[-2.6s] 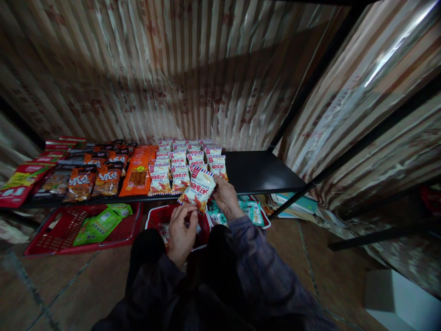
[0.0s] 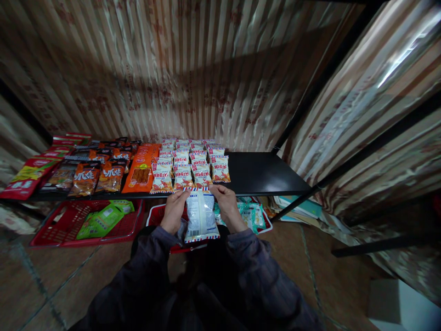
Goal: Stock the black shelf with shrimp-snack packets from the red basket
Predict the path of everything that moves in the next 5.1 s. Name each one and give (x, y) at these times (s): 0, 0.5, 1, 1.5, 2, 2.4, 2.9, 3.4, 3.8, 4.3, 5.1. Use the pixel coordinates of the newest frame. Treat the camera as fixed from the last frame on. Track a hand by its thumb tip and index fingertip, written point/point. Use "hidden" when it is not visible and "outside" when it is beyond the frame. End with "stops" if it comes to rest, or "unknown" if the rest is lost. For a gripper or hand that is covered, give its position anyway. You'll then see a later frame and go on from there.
white shrimp-snack packet with striped edges: (201, 214) (197, 207) (193, 197) (194, 196) (197, 196) (197, 197) (199, 196) (201, 199) (209, 195) (212, 197) (213, 201)
left hand: (193, 190)/(194, 195) (188, 183)/(186, 189) (181, 177)/(180, 181) (183, 174)/(182, 178) (185, 175)/(184, 181) (187, 175)/(188, 184) (194, 176)/(192, 184) (199, 177)/(196, 184) (200, 178)/(198, 180) (207, 189)/(207, 190) (213, 200)/(210, 195)
right hand: (209, 186)/(209, 190) (209, 188)/(206, 192) (205, 197)/(202, 193) (206, 199)/(205, 194) (209, 201)/(207, 195) (211, 201)/(210, 190) (198, 211)/(205, 190) (199, 216)/(206, 190) (213, 208)/(215, 189) (221, 206)/(217, 191) (220, 204)/(217, 199)

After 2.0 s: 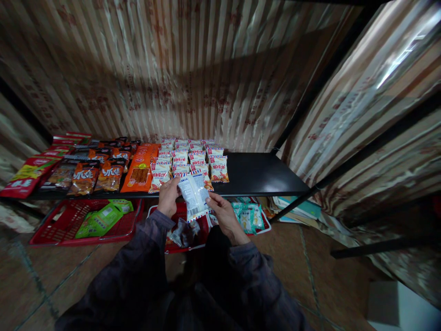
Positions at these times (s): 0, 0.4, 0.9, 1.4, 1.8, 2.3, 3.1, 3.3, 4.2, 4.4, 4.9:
white shrimp-snack packet with striped edges: (194, 195) (195, 196) (196, 196) (199, 198) (207, 195) (209, 197) (211, 200) (220, 203) (226, 174) stops
left hand: (183, 175)/(183, 180) (184, 174)/(186, 183) (192, 176)/(190, 184) (197, 176)/(194, 183) (197, 177)/(196, 179) (205, 188)/(205, 190) (211, 199)/(208, 195) (220, 201)/(217, 197) (221, 181)/(220, 174) (219, 182)/(218, 175) (223, 182)/(218, 170)
right hand: (206, 200)/(205, 194) (209, 200)/(208, 189) (196, 210)/(203, 189) (197, 215)/(204, 189) (211, 208)/(213, 189) (219, 206)/(215, 191) (218, 203)/(215, 198) (225, 204)/(223, 201) (231, 176)/(231, 173) (229, 175)/(231, 169) (229, 172)/(229, 167)

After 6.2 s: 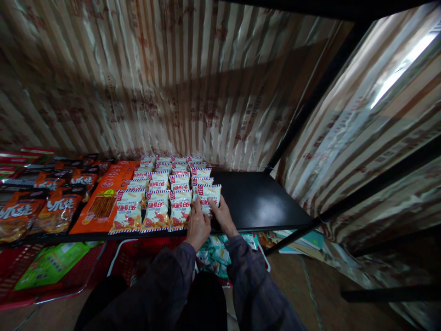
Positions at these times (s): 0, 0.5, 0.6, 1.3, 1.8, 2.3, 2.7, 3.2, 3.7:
left hand: (204, 216)/(198, 198) (205, 222)/(199, 200) (205, 222)/(198, 201) (206, 224)/(198, 204) (206, 227)/(199, 205) (206, 229)/(198, 206) (205, 233)/(196, 211) (184, 254)/(183, 232) (143, 283)/(147, 276)
right hand: (210, 199)/(212, 193) (210, 201)/(213, 192) (210, 201)/(215, 191) (209, 204)/(217, 192) (208, 206)/(215, 194) (208, 208)/(219, 195) (213, 211)/(224, 199) (203, 240)/(206, 225) (163, 286)/(163, 276)

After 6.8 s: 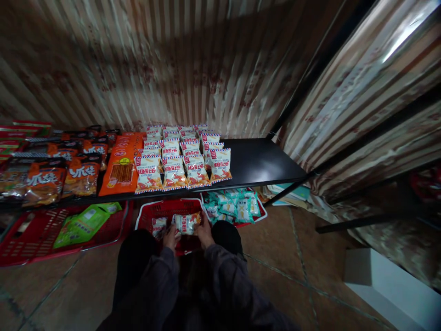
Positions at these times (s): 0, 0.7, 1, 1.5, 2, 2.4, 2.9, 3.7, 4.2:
white shrimp-snack packet with striped edges: (187, 222) (184, 218) (189, 213) (195, 208) (197, 212) (196, 215) (192, 223) (200, 198) (202, 203)
left hand: (174, 225)/(176, 224) (174, 214)/(172, 215) (174, 210)/(174, 207) (181, 201)/(178, 201) (183, 200)/(180, 199) (181, 194)/(178, 195) (185, 200)/(180, 201) (197, 221)/(192, 222) (199, 227)/(195, 224)
right hand: (195, 226)/(199, 209) (199, 209)/(199, 210) (205, 209)/(208, 209) (210, 211)/(216, 214) (212, 215)/(217, 218) (210, 224)/(213, 220) (217, 207)/(213, 202) (220, 184)/(221, 190) (222, 185)/(224, 188)

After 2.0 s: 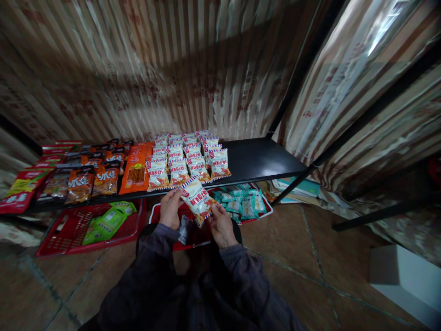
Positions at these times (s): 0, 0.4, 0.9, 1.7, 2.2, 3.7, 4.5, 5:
white shrimp-snack packet with striped edges: (198, 200) (196, 202) (192, 206) (199, 188) (200, 192) (193, 191) (186, 201) (190, 201)
left hand: (184, 189)/(183, 190) (183, 184)/(181, 186) (185, 187)/(183, 190) (196, 205)/(194, 208) (198, 208)/(195, 209) (188, 209)/(191, 203) (175, 182)/(172, 186) (178, 182)/(176, 184)
right hand: (211, 203)/(216, 207) (209, 209)/(212, 208) (212, 193)/(210, 191) (215, 176)/(217, 181) (217, 177)/(220, 180) (202, 196)/(202, 189) (196, 215)/(197, 198) (199, 215)/(201, 203)

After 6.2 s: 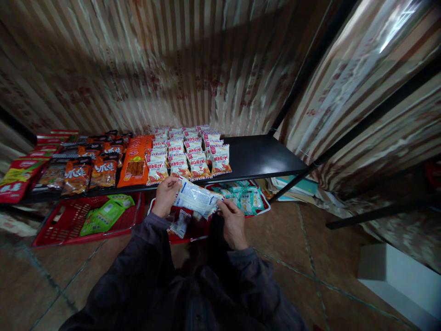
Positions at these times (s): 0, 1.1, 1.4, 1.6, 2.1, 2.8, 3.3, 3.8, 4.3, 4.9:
white shrimp-snack packet with striped edges: (197, 199) (196, 198) (194, 200) (193, 203) (194, 205) (198, 208) (201, 200) (205, 193) (203, 191) (197, 183)
left hand: (184, 182)/(181, 184) (179, 182)/(177, 182) (174, 183)/(174, 183) (170, 182)/(175, 182) (181, 186)/(179, 188) (185, 189)/(184, 190) (190, 182)/(189, 184) (202, 185)/(201, 182) (201, 182)/(199, 181) (194, 175)/(192, 175)
right hand: (218, 201)/(220, 201) (214, 210)/(210, 204) (205, 224)/(196, 217) (199, 229)/(188, 223) (199, 232)/(188, 229) (213, 219)/(214, 205) (214, 212)/(215, 203) (216, 204)/(216, 197) (213, 201)/(213, 195) (206, 193)/(205, 189)

